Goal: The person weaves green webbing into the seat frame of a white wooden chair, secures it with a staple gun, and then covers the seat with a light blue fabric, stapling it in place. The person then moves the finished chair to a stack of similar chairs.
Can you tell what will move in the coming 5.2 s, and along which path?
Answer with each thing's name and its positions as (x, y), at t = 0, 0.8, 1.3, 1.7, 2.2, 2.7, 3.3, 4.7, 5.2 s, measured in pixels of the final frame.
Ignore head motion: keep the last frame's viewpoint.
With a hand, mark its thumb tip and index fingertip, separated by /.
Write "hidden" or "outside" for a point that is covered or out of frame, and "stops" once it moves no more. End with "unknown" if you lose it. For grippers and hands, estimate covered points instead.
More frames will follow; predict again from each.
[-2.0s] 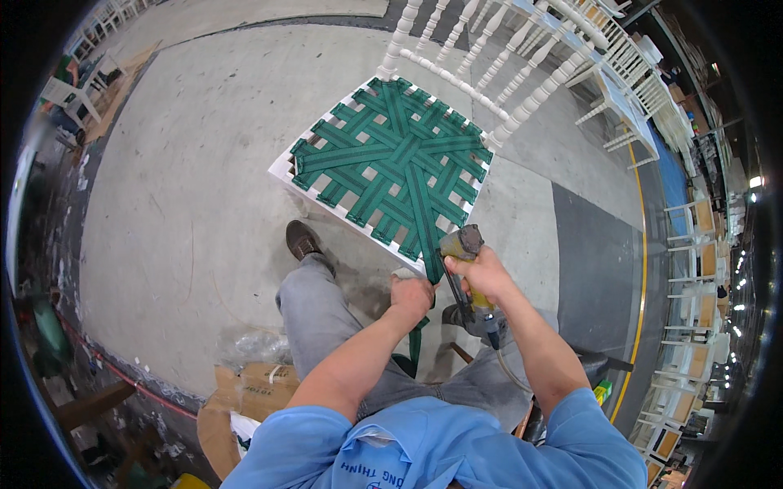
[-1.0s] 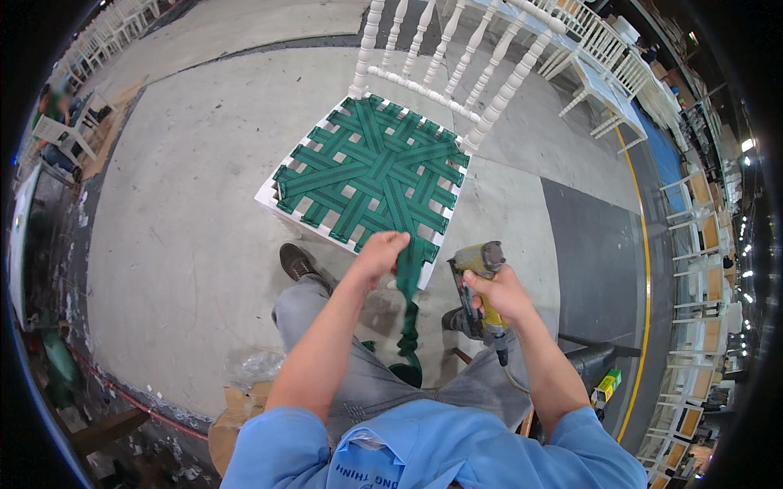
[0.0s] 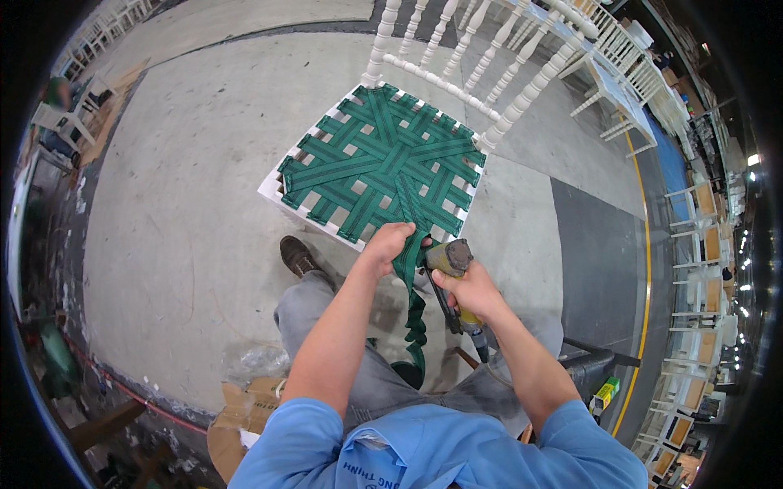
white wooden spindle-back chair: (406, 131) (406, 131) (406, 131) (406, 131) (406, 131) (406, 131) (406, 131) (408, 167) (421, 172)
yellow pneumatic staple gun: (455, 282) (641, 407) (596, 419) (590, 410) stops
red and white handled scissors: hidden (559, 447) (559, 447) (551, 443) (584, 394) (469, 272) (450, 268) (561, 445) (566, 440)
long green webbing strap: (415, 308) (400, 313) (400, 306) (402, 318) (424, 320) (420, 317) (427, 320) (423, 357) (423, 357)
left hand: (414, 223)/(425, 231) (415, 257)/(404, 254) (419, 256)/(400, 236) (429, 263)/(413, 255) (406, 240)/(412, 247) (411, 237)/(415, 249) (414, 244)/(418, 256) (398, 283)/(412, 284) (429, 307)/(432, 315)
right hand: (430, 274)/(441, 277) (616, 380)/(610, 380) (581, 402)/(571, 406) (549, 451)/(571, 442) (562, 393)/(574, 379) (462, 284)/(463, 258) (449, 275)/(443, 258) (553, 444)/(561, 442) (575, 421)/(587, 420)

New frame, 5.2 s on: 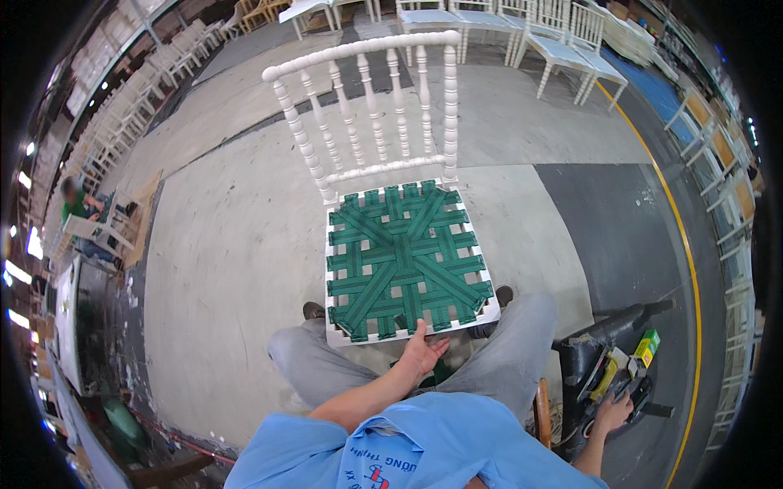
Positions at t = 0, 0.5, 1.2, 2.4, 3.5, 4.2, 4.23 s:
thin pale blue-white fabric sheet: hidden hidden (313, 472) (315, 467) (313, 468) (303, 393) (304, 389)
left hand: (421, 314)/(434, 323) (383, 291)/(384, 287) (262, 479)/(264, 478) (333, 476)/(337, 477) (322, 483)/(329, 484) (373, 409)/(371, 395) (381, 408)/(378, 393)
right hand: (617, 391)/(632, 387) (412, 271)/(417, 241) (398, 262)/(399, 235) (437, 284)/(427, 258) unknown

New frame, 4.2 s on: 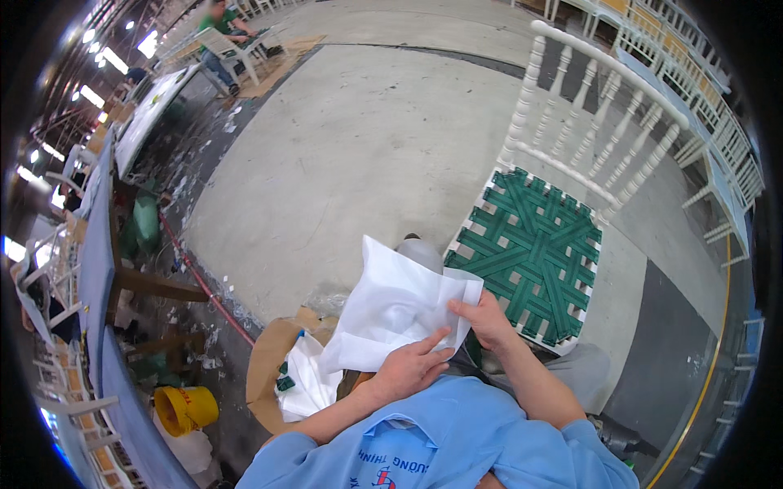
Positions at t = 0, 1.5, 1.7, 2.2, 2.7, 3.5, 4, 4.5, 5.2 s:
yellow pneumatic staple gun: (597, 465) (597, 465) (597, 465) (597, 465) (597, 465) (597, 465) (597, 465) (579, 471) (640, 424)
thin pale blue-white fabric sheet: (395, 308) (587, 191) (580, 231) (527, 264) (514, 264) (518, 254) stops
left hand: (441, 367)/(450, 353) (562, 128)/(566, 122) (509, 238)/(515, 236) (479, 303)/(479, 293) (467, 219)/(457, 210) (511, 263)/(519, 240) (555, 326)/(570, 307) (561, 330)/(574, 308) (561, 335)/(573, 311)
right hand: (449, 302)/(446, 292) (655, 251)/(660, 243) (607, 300)/(614, 295) (561, 341)/(562, 335) (572, 327)/(580, 321) (568, 307)/(565, 306) (578, 299)/(577, 297) (580, 469)/(578, 476) (633, 424)/(634, 424)

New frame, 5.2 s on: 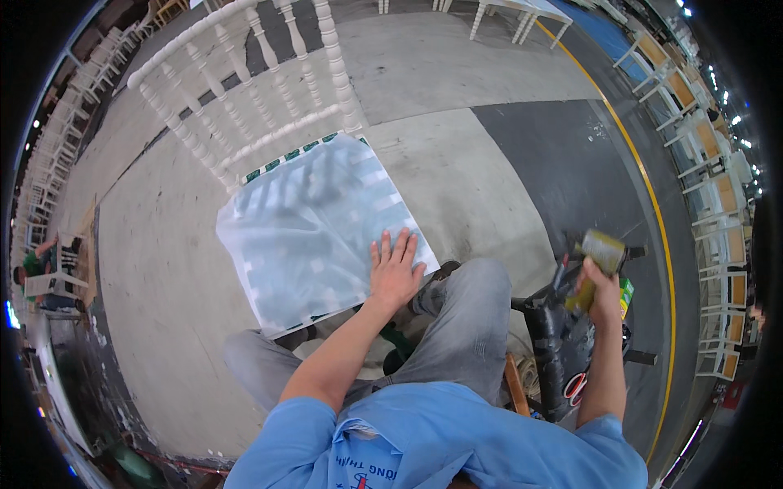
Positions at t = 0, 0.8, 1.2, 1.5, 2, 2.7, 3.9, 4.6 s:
yellow pneumatic staple gun: (587, 271) (446, 250) (450, 227) (441, 205) (423, 204) (405, 172) (395, 136) (420, 145)
left hand: (422, 264)/(411, 233) (425, 261)/(413, 229) (423, 256)/(413, 226) (403, 223)/(397, 197) (401, 223)/(397, 197) (387, 198)/(384, 175) (361, 163)/(360, 147) (344, 138)/(336, 129)
right hand: (583, 265)/(584, 261) (465, 263)/(437, 244) (468, 249)/(441, 221) (458, 227)/(431, 202) (444, 223)/(415, 205) (428, 194)/(400, 177) (420, 169)/(395, 146) (440, 178)/(417, 151)

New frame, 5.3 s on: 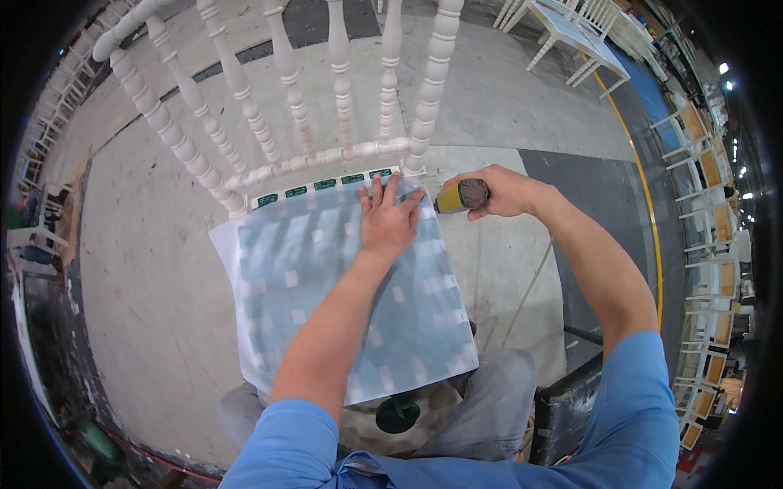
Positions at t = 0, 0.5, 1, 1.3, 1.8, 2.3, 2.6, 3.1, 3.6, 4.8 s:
white wooden spindle-back chair: (330, 205) (330, 205) (330, 205) (330, 205) (330, 205) (313, 203) (335, 197) stops
yellow pneumatic staple gun: (466, 197) (471, 194) (457, 185) (460, 188) (564, 284) (593, 405) (600, 434) (598, 410) (582, 374) (522, 299)
thin pale blue-white fabric sheet: (343, 286) (343, 286) (343, 286) (343, 286) (343, 286) (333, 279) (373, 261) (376, 251) (368, 251) (368, 253)
left hand: (414, 209)/(421, 190) (410, 207)/(418, 188) (408, 202)/(413, 181) (411, 204)/(416, 182) (269, 295)/(247, 281) (255, 329)/(259, 328) (301, 325)/(304, 318) (360, 357)/(353, 352) (362, 371)/(356, 373) (358, 379)/(358, 376)
right hand: (472, 220)/(443, 190) (459, 213)/(460, 198) (438, 197)/(445, 190) (438, 197)/(445, 189) (552, 284)/(556, 269) (591, 407)/(601, 387) (592, 432)/(600, 416) (590, 411)/(597, 395) (575, 377)/(578, 362) (502, 296)/(507, 292)

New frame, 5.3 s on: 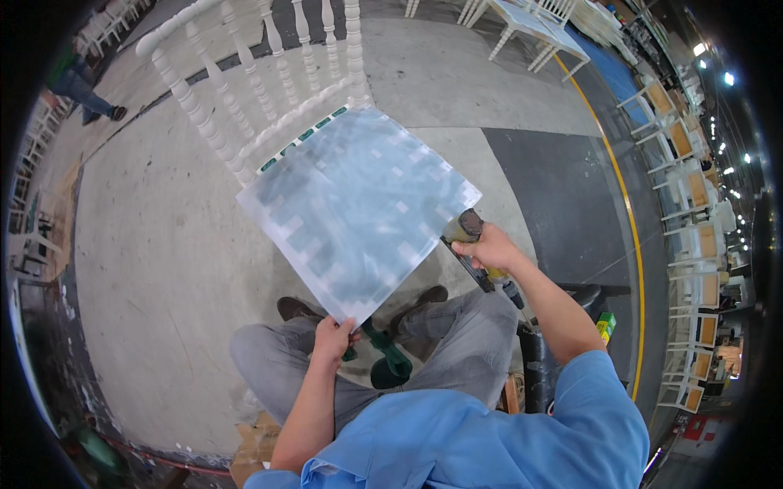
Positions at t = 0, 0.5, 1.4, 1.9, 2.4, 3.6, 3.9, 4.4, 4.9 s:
white wooden spindle-back chair: (316, 159) (316, 159) (316, 159) (316, 159) (316, 159) (305, 157) (324, 151) (282, 197) (282, 206)
yellow pneumatic staple gun: (473, 247) (451, 264) (414, 305) (458, 309) (594, 356) hidden hidden (569, 362) (569, 362)
thin pale blue-white fabric sheet: (355, 210) (365, 210) (364, 207) (362, 205) (351, 203) (364, 194) (385, 192) (346, 212) (344, 209)
left hand: (353, 317)/(354, 317) (354, 316)/(356, 315) (357, 313)/(359, 312) (356, 313)/(358, 313) (329, 314)/(329, 315) (314, 237)/(280, 237) (303, 225)/(296, 225) (318, 270)/(304, 268) (362, 313)/(363, 303)
right hand: (452, 245)/(459, 243) (430, 264)/(439, 259) (391, 311)/(401, 302) (447, 302)/(450, 294) (593, 336)/(588, 335) (384, 270)/(380, 271) (391, 273)/(389, 269) (407, 266)/(408, 255) (431, 262)/(437, 268)

